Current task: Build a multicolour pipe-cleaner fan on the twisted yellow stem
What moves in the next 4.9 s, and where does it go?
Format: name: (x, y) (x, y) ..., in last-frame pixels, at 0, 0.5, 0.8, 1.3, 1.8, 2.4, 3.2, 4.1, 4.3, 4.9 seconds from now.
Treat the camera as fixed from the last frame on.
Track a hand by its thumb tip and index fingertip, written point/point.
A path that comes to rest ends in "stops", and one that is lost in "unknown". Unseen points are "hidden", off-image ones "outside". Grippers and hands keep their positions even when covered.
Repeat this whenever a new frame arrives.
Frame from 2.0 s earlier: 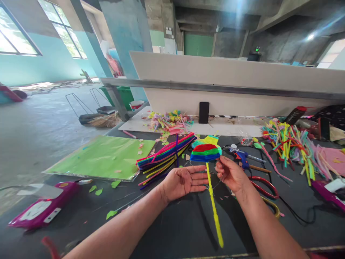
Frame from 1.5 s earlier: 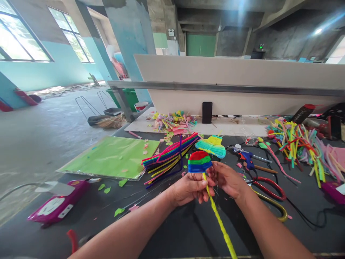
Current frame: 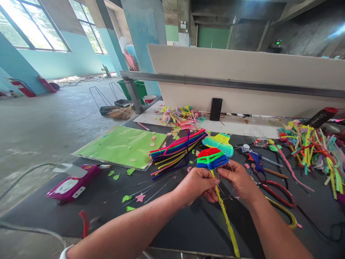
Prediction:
red, green and blue pipe-cleaner fan on yellow stem: (212, 167) (214, 170) (215, 170) (215, 170) (219, 163) (216, 165) (214, 167) (215, 169) stops
left hand: (225, 181)/(218, 188) (229, 186)/(220, 192) (228, 186)/(219, 191) (230, 187)/(222, 192) (208, 164)/(208, 164) (209, 167)/(209, 172) (205, 162)/(206, 162) (205, 159)/(210, 163) stops
right hand: (218, 170)/(217, 168) (219, 168)/(220, 163) (225, 166)/(223, 160) (228, 163)/(226, 159) (233, 159)/(232, 155) (229, 161)/(228, 158) (228, 161)/(224, 154) (229, 160)/(225, 156) (234, 158)/(225, 155) (231, 165)/(224, 155)

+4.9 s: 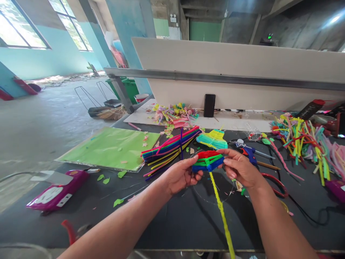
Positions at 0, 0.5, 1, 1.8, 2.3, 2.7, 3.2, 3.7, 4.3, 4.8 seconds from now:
red, green and blue pipe-cleaner fan on yellow stem: (209, 167) (208, 166) (205, 166) (203, 168) (204, 167) (202, 165) (202, 168) (208, 196) (214, 205) (204, 186)
left hand: (198, 157)/(204, 160) (203, 167)/(203, 157) (203, 166)/(202, 157) (202, 168)/(201, 157) (202, 162)/(205, 157) (198, 157)/(201, 154) (195, 157)/(203, 152) (199, 193)/(216, 174) (209, 212)/(220, 197) (198, 166)/(209, 163)
right hand: (224, 161)/(217, 151) (221, 160)/(215, 152) (218, 162)/(213, 154) (216, 163)/(210, 154) (218, 162)/(212, 153) (221, 157)/(220, 152) (205, 174)/(203, 180) (210, 201)/(209, 203) (217, 204)/(215, 217) (221, 209)/(214, 206)

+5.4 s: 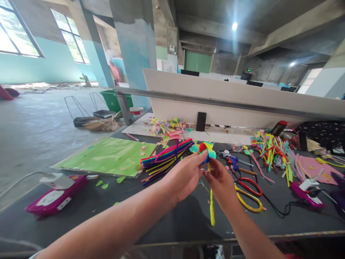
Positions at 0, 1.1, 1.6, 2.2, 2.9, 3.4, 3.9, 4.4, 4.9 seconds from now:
red, green and blue pipe-cleaner fan on yellow stem: (207, 160) (200, 164) (201, 166) (199, 167) (199, 168) (200, 170) stops
left hand: (208, 153)/(213, 153) (195, 161)/(196, 162) (198, 169)/(198, 154) (199, 167)/(196, 155) (199, 169)/(197, 156) (200, 170)/(198, 157) (199, 168)/(200, 157) (199, 169)/(201, 164) (198, 165)/(200, 158)
right hand: (205, 172)/(207, 159) (212, 159)/(209, 161) (209, 162)/(209, 165) (207, 164)/(206, 166) (207, 165)/(206, 164) (205, 165)/(204, 166) (202, 171)/(202, 165) (202, 173)/(202, 166) (205, 168)/(203, 163)

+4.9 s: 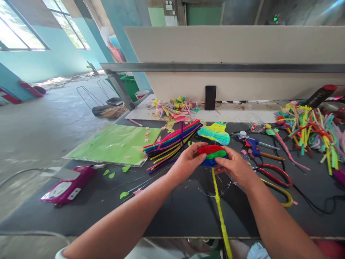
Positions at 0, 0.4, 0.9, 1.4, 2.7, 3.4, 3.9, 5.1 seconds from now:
red, green and blue pipe-cleaner fan on yellow stem: (212, 161) (218, 157) (222, 156) (218, 157) (199, 149) (203, 149) (203, 149) (200, 148)
blue hot glue gun: (252, 146) (252, 146) (252, 146) (252, 146) (283, 122) (250, 135) (253, 133) (264, 143)
left hand: (207, 154)/(209, 144) (215, 170)/(219, 156) (219, 166)/(220, 155) unknown
right hand: (216, 158)/(214, 151) (222, 152)/(220, 148) (229, 151)/(225, 147) (229, 153)/(225, 147) (281, 127)/(278, 130) (254, 140)/(252, 141) (257, 140)/(253, 140) (268, 146)/(265, 143)

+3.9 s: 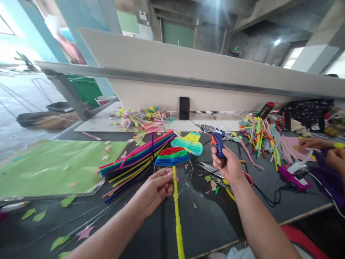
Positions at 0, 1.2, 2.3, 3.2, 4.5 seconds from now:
red, green and blue pipe-cleaner fan on yellow stem: (174, 163) (171, 162) (176, 166) (179, 170) (180, 176)
blue hot glue gun: (218, 143) (229, 151) (228, 155) stops
left hand: (175, 174)/(176, 175) (172, 172)/(173, 174) (175, 179)/(178, 178) (168, 174)/(169, 174) (168, 170)/(166, 173)
right hand: (222, 150)/(219, 149) (233, 153)/(230, 151) (195, 159)/(192, 160) (194, 166)/(195, 171) (194, 171)/(195, 169)

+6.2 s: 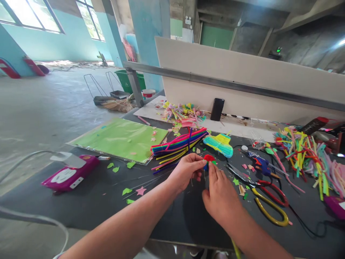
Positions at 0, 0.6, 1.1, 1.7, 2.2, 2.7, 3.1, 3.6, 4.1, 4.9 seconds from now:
red, green and blue pipe-cleaner fan on yellow stem: (209, 165) (220, 157) (216, 159) (220, 162) (218, 163) (221, 162) (220, 162) (219, 164) (216, 160) (230, 152)
left hand: (208, 161)/(204, 162) (205, 157)/(208, 156) (207, 159)/(205, 161) (210, 167)/(212, 163) (209, 167)/(210, 163) (207, 164)/(212, 162) (208, 163)/(210, 162) (209, 162)/(209, 164) (205, 159)/(205, 159) (203, 145)/(201, 140)
right hand: (209, 187)/(208, 162) (233, 171)/(229, 155) (233, 156)/(233, 155) (236, 161)/(238, 159) (234, 161)/(234, 158) (236, 161)/(237, 158) (236, 161)/(236, 158) (235, 160)/(234, 159) (229, 168)/(232, 156) (234, 156)/(235, 149)

